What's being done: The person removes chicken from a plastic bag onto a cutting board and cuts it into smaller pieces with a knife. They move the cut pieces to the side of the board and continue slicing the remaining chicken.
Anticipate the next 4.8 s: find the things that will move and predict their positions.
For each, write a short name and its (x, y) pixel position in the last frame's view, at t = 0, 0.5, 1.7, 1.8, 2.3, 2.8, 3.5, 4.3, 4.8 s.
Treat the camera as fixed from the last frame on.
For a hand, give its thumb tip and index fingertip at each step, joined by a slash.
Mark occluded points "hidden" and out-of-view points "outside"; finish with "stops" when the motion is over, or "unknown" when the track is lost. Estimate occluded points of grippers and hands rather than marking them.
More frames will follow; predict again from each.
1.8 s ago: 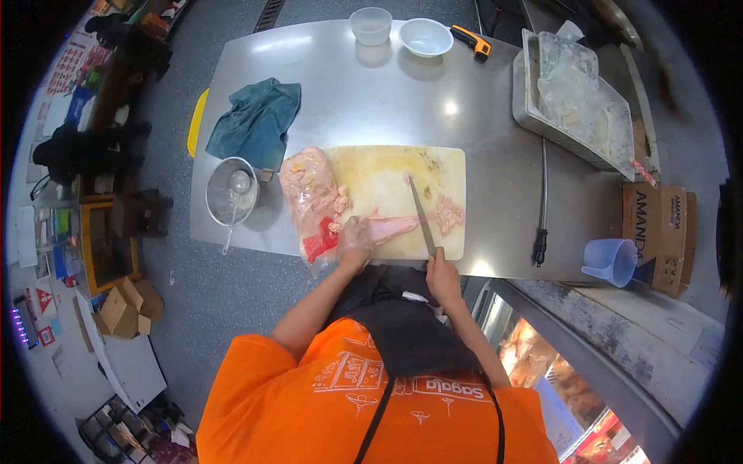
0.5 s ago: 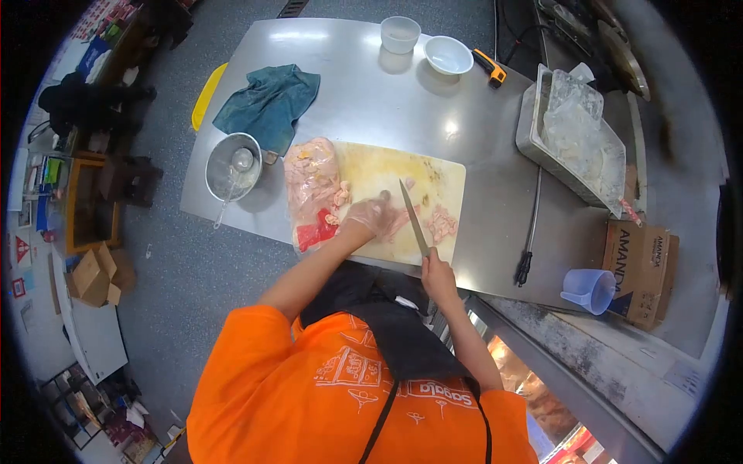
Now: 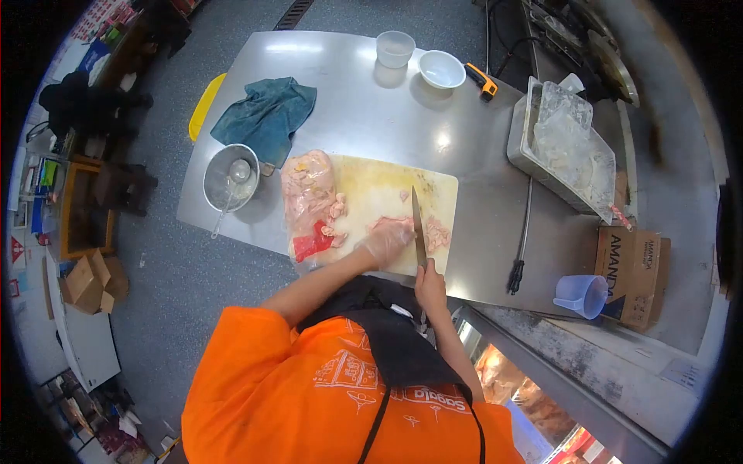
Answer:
long kitchen knife: (419, 238) (408, 236) (396, 215) (396, 213) (389, 233) (363, 195) (377, 211) (394, 265) (408, 259)
broad raw chicken piece: (398, 227) (390, 225) (382, 231) (380, 229) (379, 231) (369, 230) (370, 237) (375, 225) (385, 240)
left hand: (395, 237)/(401, 227) (395, 226)/(389, 198) (376, 231)/(375, 222) (373, 223)/(370, 218) (376, 245)/(375, 239) (374, 256)/(377, 247) (370, 242)/(367, 233) (374, 203)/(370, 207) (395, 176)/(387, 185)
right hand: (421, 268)/(426, 266) (418, 269)/(423, 267) (400, 239)/(408, 231) (401, 239)/(408, 231) (400, 264)/(405, 260) (376, 228)/(381, 221) (385, 239)/(392, 234) (412, 296)/(417, 291) (417, 293)/(420, 289)

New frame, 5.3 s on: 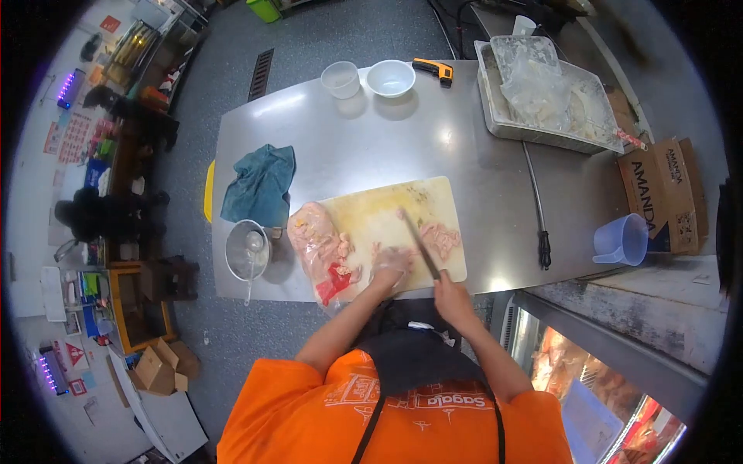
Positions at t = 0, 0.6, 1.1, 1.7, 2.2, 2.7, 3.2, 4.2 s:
long kitchen knife: (424, 252) (392, 231) (390, 227) (419, 263) (439, 237) (417, 243) (409, 242) (388, 267)
thin raw chicken strip: (376, 251) (376, 251) (376, 251) (381, 267) (390, 246) (390, 254) (387, 253) (371, 259)
left hand: (410, 251)/(409, 257) (402, 257)/(397, 266) (399, 274)/(396, 276) (379, 245)/(373, 239) (395, 235)/(395, 247) (373, 264)/(366, 269) (372, 267)/(373, 259) (377, 277)/(376, 262)
right hand: (439, 282)/(445, 277) (411, 263)/(414, 254) (408, 258)/(410, 249) (437, 288)/(443, 283) (443, 270)/(448, 266) (431, 273)/(436, 268) (424, 267)/(431, 262) (402, 286)/(408, 279)

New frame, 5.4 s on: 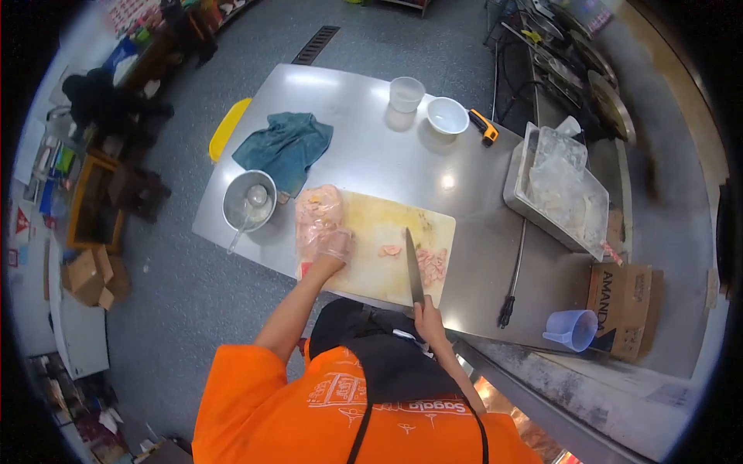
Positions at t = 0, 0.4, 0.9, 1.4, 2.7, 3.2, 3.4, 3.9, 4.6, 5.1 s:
long kitchen knife: (414, 276) (407, 276) (408, 278) (405, 275) (421, 271) (423, 269) (421, 267) (404, 273) (391, 234) (394, 238)
small raw chicken piece: hidden (385, 275) (376, 272) (367, 270) (400, 279) (402, 277) (410, 278) (394, 276) (388, 272) hidden
left hand: (351, 243)/(350, 243) (387, 272)/(381, 272) (405, 271)/(392, 272) (356, 255)/(358, 255) (393, 297)/(387, 294) (398, 287)/(390, 285) (409, 289)/(407, 274) (394, 293)/(397, 282) (391, 287)/(394, 273) (385, 270)/(376, 267)
right hand: (420, 303)/(425, 298) (421, 303)/(425, 297) (425, 304)/(426, 294) (424, 299)/(427, 292) (435, 297)/(436, 289) (433, 298)/(436, 291) (431, 298)/(434, 291) (415, 300)/(420, 298) (396, 265)/(402, 259) (399, 266)/(406, 262)

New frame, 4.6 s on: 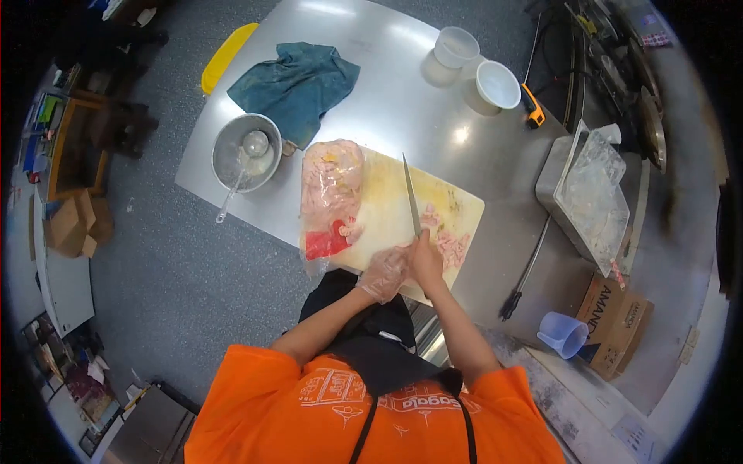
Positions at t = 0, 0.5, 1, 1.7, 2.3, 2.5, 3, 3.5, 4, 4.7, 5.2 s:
long kitchen knife: (414, 209) (418, 215) (453, 254) (413, 241) (407, 201) (407, 200) (386, 206) (444, 255) (452, 260) (460, 225) (474, 236)
pile of diced chicken: (450, 246) (450, 246) (450, 246) (450, 246) (450, 246) (450, 246) (450, 246) (445, 237) (437, 235) (444, 214) (442, 210)
fatty raw chicken piece: hidden hidden (428, 233) (414, 238) (395, 239) (394, 240) (374, 242) hidden hidden hidden hidden
left hand: (408, 273)/(414, 258) (405, 255)/(393, 248) (411, 239)/(403, 232) (393, 252)/(395, 240) (386, 259)/(391, 247) (382, 261)/(387, 251) (369, 262)/(372, 251) (375, 244)/(372, 239) (421, 256)/(413, 247) (447, 218)/(449, 213) (393, 248)/(393, 238)
right hand: (415, 247)/(422, 239) (419, 249)/(426, 244) (444, 288)/(448, 282) (422, 274)/(428, 269) (409, 237)/(416, 231) (408, 233)/(415, 228) (385, 244)/(395, 233) (433, 284)/(440, 281) (442, 287)/(446, 284) (461, 262)/(463, 256) (479, 270)/(480, 265)

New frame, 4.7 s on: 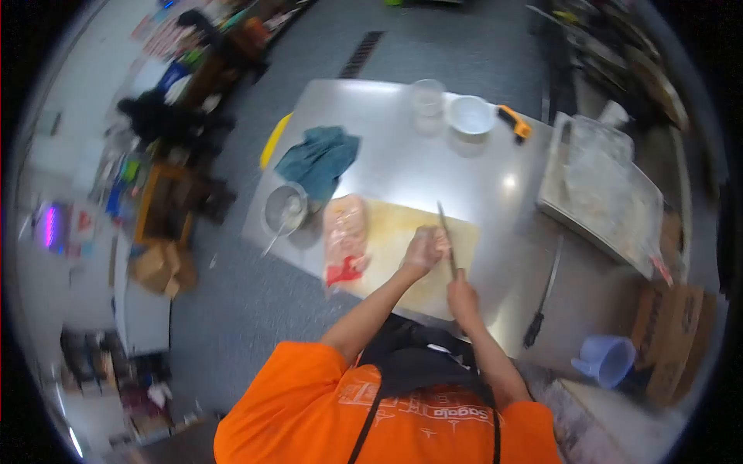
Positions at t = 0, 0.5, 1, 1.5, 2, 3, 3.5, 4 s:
long kitchen knife: (449, 248) (462, 255) (444, 270) (458, 262) (432, 281) (435, 287) (446, 276) (462, 249)
long raw chicken piece: hidden (386, 272) (411, 273) (398, 256) (403, 266) (396, 268) stops
left hand: (433, 242)/(434, 238) (389, 273)/(392, 266) (396, 281)/(389, 283) (400, 260)/(399, 254) (412, 278)/(405, 271) (398, 257)/(387, 239) (378, 255)/(364, 247) (396, 246)/(362, 228)
right hand: (454, 282)/(459, 277) (471, 287)/(475, 284) (459, 299)/(463, 294) (467, 293)/(470, 287) (454, 310)/(455, 302) (457, 315)/(459, 309) (458, 309)/(461, 302) (468, 283)/(470, 275)

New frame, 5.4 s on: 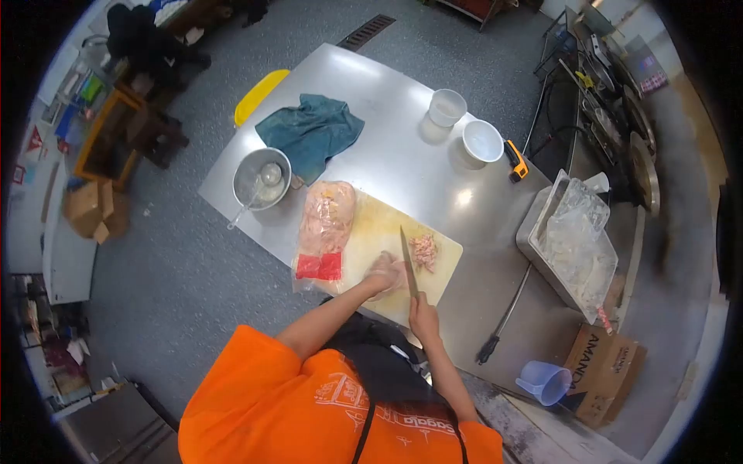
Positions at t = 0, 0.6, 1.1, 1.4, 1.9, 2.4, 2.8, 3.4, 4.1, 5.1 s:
long kitchen knife: (410, 271) (398, 274) (396, 233) (390, 276) (379, 254) (371, 276) (366, 242) (409, 291) (450, 303) (452, 297)
long raw chicken piece: (395, 278) (388, 273) (380, 276) (383, 275) (381, 275) (381, 271) (389, 273) (390, 272) (402, 270) (396, 268)
left hand: (397, 265)/(394, 261) (379, 275)/(380, 271) (369, 287)/(372, 283) (362, 285)/(365, 279) (361, 285)/(365, 277) (351, 287)/(356, 277) (349, 293)/(354, 280) (371, 268)/(373, 263) (398, 251)/(395, 247) (401, 274)/(392, 272)
right hand: (416, 300)/(420, 300) (396, 300)/(401, 302) (389, 257)/(396, 258) (383, 299)/(390, 298) (373, 279)/(380, 280) (368, 305)/(375, 303) (358, 274)/(371, 268) (400, 315)/(406, 315) (441, 332)/(444, 327) (451, 327)/(452, 324)

